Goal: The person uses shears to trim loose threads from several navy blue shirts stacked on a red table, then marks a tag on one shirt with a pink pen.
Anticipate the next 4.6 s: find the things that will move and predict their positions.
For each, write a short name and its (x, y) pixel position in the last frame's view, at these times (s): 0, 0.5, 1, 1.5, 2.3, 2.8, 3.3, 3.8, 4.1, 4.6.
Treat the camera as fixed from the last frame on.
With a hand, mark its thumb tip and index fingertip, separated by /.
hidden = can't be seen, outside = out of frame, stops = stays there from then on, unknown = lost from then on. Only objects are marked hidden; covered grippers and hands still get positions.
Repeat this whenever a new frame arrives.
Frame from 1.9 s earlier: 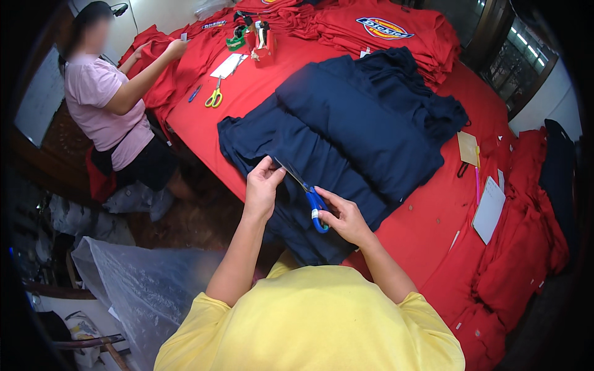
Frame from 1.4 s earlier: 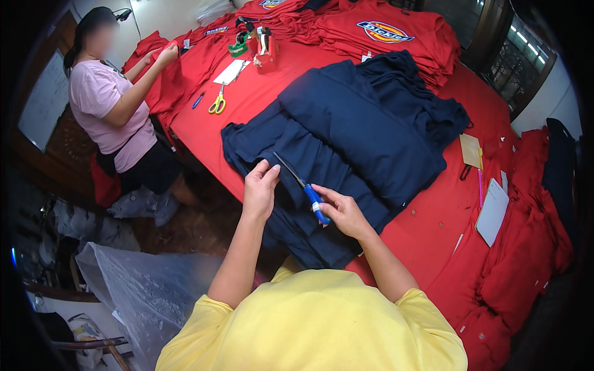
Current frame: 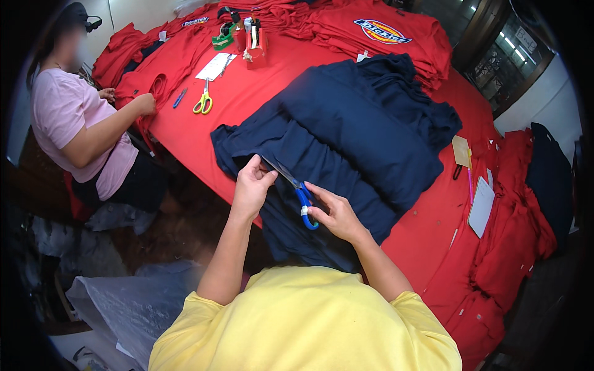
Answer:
blue-handled shears: (301, 190) (298, 181) (298, 179) (300, 176) (295, 176) (294, 177) (296, 176) (307, 171) (298, 181) (302, 178)
left hand: (276, 173)/(276, 159) (278, 178)/(275, 153) (271, 163)/(272, 149) (250, 146)/(250, 150) (266, 155)/(270, 156) (264, 156)/(266, 147) (269, 159)/(269, 148) (258, 152)/(254, 134) (259, 152)/(255, 135) (254, 149)/(251, 145)
right hand: (309, 209)/(308, 182) (307, 200)/(304, 177) (310, 197)/(305, 175) (307, 200)/(310, 171) (305, 196)/(301, 170) (305, 198)/(304, 169) (307, 197)/(303, 172) (315, 192)/(312, 170) (308, 205)/(309, 176) (308, 202)/(312, 174)

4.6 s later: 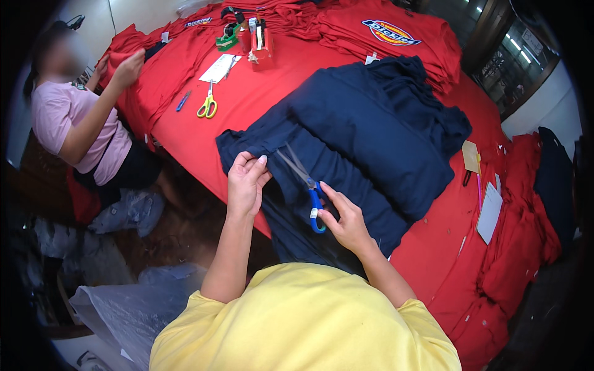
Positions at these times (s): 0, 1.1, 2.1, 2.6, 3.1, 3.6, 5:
blue-handled shears: (312, 187) (400, 196) (442, 254) stops
navy blue shirt: (308, 174) (307, 186) (325, 198) (323, 206) (323, 206) (338, 170) (324, 153)
navy blue shirt with white tag: (370, 130) (370, 130) (370, 130) (370, 130) (388, 130) (375, 119) (381, 110)
left hand: (262, 157)/(259, 153) (217, 130)/(207, 122) (315, 227)/(317, 220) (234, 278)/(232, 270) (260, 212)/(244, 193) (290, 138)/(267, 123) (317, 177)/(301, 180)
right hand: (318, 212)/(322, 183) (396, 216)/(410, 192) (363, 254)/(368, 239) (354, 278)/(357, 272) (473, 173)/(475, 169) (386, 154)/(401, 132) (435, 265)/(446, 259)

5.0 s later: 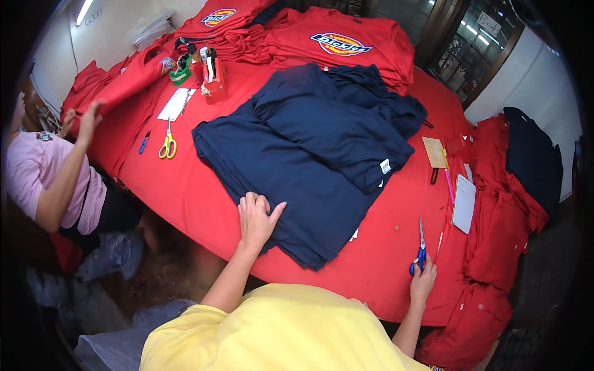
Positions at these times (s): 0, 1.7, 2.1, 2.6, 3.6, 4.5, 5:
blue-handled shears: (421, 250) (329, 238) (332, 239) (330, 242) (359, 231) stops
navy blue shirt: (283, 181) (301, 183) (307, 183) (308, 185) (309, 165) stops
left hand: (281, 204)/(265, 210) (305, 187)/(310, 188) (312, 195)/(314, 191) (314, 199)/(318, 191) (364, 157)/(368, 151) (386, 155)/(385, 150) (375, 156)/(379, 149)
right hand: (416, 266)/(427, 257) (326, 260)/(336, 240) (325, 260)/(338, 240) (326, 264)/(338, 242) (373, 220)/(371, 216) (396, 153)/(397, 147) (392, 151)/(391, 140)

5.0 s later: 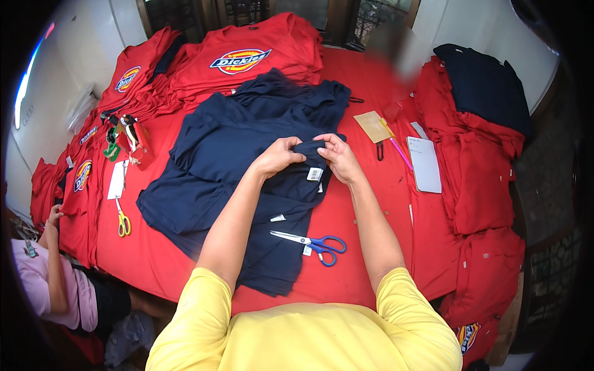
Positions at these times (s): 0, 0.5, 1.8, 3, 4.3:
left hand: (303, 161)/(306, 151) (305, 160)/(306, 147) (289, 152)/(278, 155) (297, 147)/(302, 152) (294, 152)/(295, 155)
right hand: (318, 149)/(313, 138) (317, 155)/(316, 151) (313, 172)/(307, 165) (319, 150)/(318, 145) (306, 150)/(304, 151)

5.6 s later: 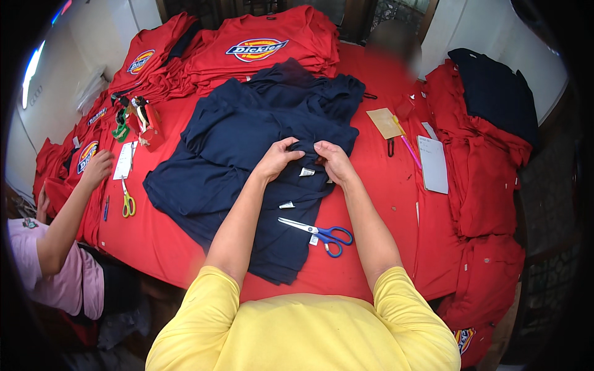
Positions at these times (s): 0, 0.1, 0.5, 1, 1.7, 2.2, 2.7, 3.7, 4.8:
blue-handled shears: (319, 233) (319, 233) (319, 233) (317, 235) (296, 256) (294, 254) (291, 252) (296, 252) (293, 247)
navy blue shirt: (230, 193) (230, 193) (230, 193) (228, 212) (238, 218) (236, 216) (233, 216) (237, 213) (236, 206)
left hand: (304, 154)/(305, 148) (303, 154)/(305, 147) (235, 164)/(235, 151) (240, 211)/(237, 211) (266, 226)/(267, 214) (268, 229)/(268, 217) (268, 228)/(268, 215) (269, 228)/(269, 214) (273, 237)/(266, 212)
right hand: (315, 145)/(313, 149) (313, 145)/(312, 150) (366, 140)/(365, 139) (340, 247)/(335, 228) (308, 276)/(308, 250) (304, 274)/(306, 247) (301, 273)/(303, 244) (306, 269)/(304, 244) (305, 264)/(301, 239)

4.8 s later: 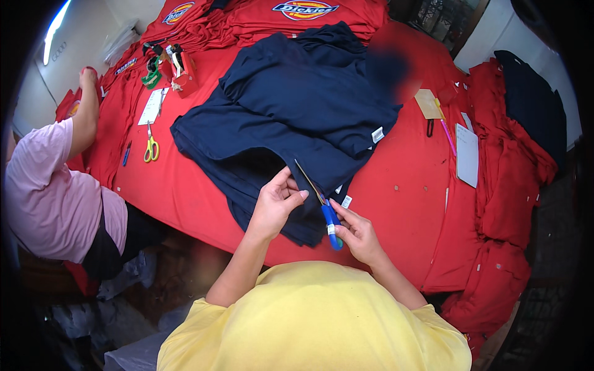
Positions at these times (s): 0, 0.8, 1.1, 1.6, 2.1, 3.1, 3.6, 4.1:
blue-handled shears: (326, 207) (322, 205) (319, 200) (309, 190) (300, 185) (290, 167) (340, 183) (308, 211)
navy blue shirt: (286, 145) (284, 149) (280, 149) (272, 149) (269, 150) (254, 154) (252, 152) (256, 159)
left hand: (307, 193)/(303, 166) (292, 185)/(292, 169) (292, 186)/(290, 166) (280, 180)/(278, 163) (269, 176)/(264, 156) (272, 180)/(268, 171) (301, 194)/(301, 181) (210, 239)/(206, 235)
right hand: (333, 228)/(333, 201) (333, 224)/(328, 198) (330, 218)/(324, 194) (321, 207)/(314, 183) (312, 201)/(305, 175) (296, 188)/(295, 160) (340, 208)/(342, 181) (329, 222)/(309, 197)

